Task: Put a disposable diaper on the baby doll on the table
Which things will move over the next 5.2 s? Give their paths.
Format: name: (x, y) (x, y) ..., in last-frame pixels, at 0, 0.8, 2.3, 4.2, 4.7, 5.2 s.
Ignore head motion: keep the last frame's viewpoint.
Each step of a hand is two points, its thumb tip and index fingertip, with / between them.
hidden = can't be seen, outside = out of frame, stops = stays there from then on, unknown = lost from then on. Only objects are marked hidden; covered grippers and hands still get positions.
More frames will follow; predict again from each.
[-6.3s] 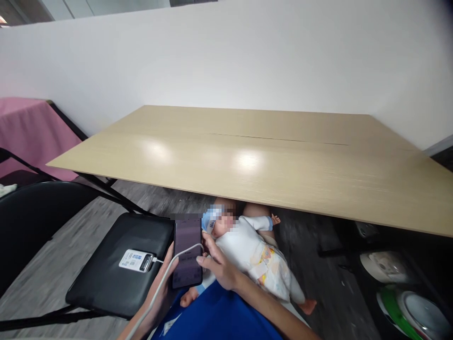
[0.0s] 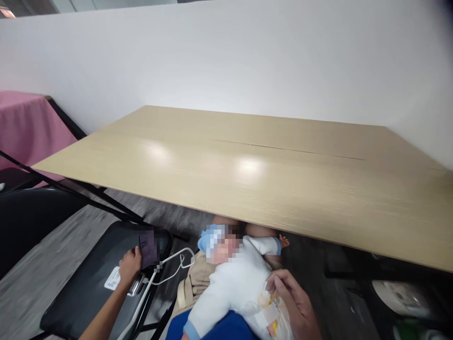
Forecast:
white disposable diaper: (273, 314) (273, 314) (273, 314) hidden hidden (281, 291)
left hand: (137, 247)/(137, 251) (138, 252)/(138, 245) outside (316, 336)/(308, 301) outside/(310, 309) outside/(303, 319)
right hand: (277, 282)/(270, 292) (283, 281)/(278, 279) (285, 273)/(277, 261) unknown

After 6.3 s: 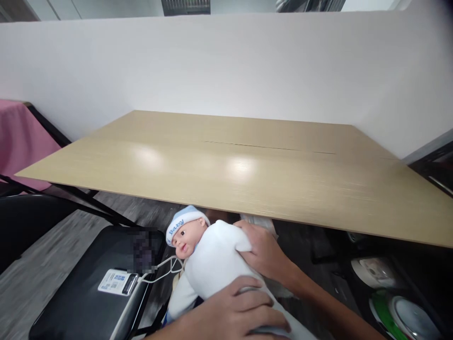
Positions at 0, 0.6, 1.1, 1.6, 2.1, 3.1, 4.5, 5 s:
baby doll in white outfit: (225, 274) (261, 216) (253, 198) (249, 180) (247, 160) (244, 136) stops
left hand: outside (220, 199)/(221, 183) (222, 185)/(220, 176) (219, 175)/(211, 169) (218, 158)/(214, 150) (220, 137)/(213, 129) unknown
right hand: (245, 249)/(236, 236) (294, 198)/(297, 192) (284, 192)/(290, 190) (276, 181)/(285, 179) (274, 163)/(283, 160) (271, 145)/(277, 139) (254, 267)/(251, 263) (242, 270)/(237, 267)

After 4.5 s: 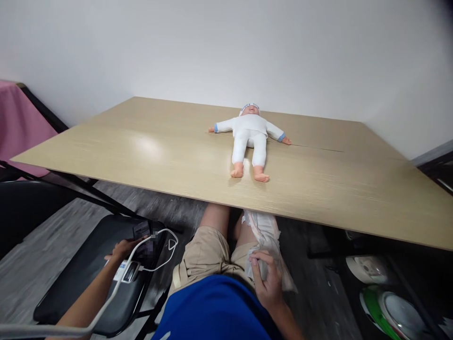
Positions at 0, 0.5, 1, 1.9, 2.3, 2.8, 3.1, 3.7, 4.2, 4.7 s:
black smartphone: hidden hidden (158, 262) (177, 259) (177, 258) (177, 258) (177, 257) stops
right hand: (255, 261)/(252, 258) (243, 264)/(238, 261) (243, 265)/(238, 262) (246, 260)/(243, 258) stops

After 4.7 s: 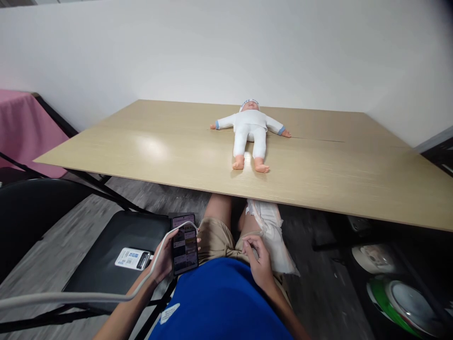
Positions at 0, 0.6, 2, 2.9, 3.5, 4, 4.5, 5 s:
right hand: (246, 243)/(243, 241) (245, 244)/(242, 242) (205, 277)/(192, 266) (199, 214)/(198, 213) (188, 217)/(192, 218) (194, 234)/(194, 214) (188, 248)/(194, 214) (189, 248)/(194, 215)

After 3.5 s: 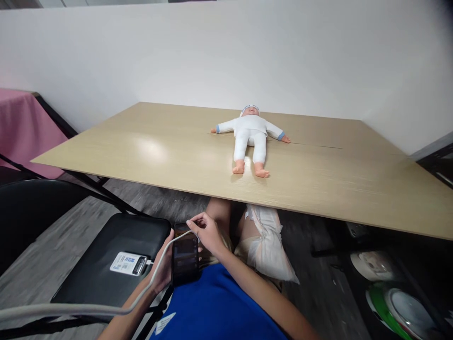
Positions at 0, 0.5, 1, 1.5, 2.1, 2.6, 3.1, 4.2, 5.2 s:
black smartphone: (185, 253) (186, 252) (188, 252) (188, 252) (189, 252) (188, 252) (188, 252) (188, 252) (151, 238)
left hand: (179, 231)/(197, 234) (180, 230)/(197, 233) (180, 230)/(198, 232) (181, 230)/(199, 233) (181, 230)/(199, 232) (181, 230)/(199, 232) (181, 229)/(199, 232) (181, 230)/(198, 231) (147, 229)/(158, 229)
right hand: (188, 222)/(192, 222) (194, 239)/(193, 218) (188, 253)/(194, 218) (188, 253)/(194, 219) (188, 254)/(194, 219) (188, 253)/(194, 219) (188, 254)/(194, 218) (182, 262)/(195, 219) (234, 243)/(229, 247)

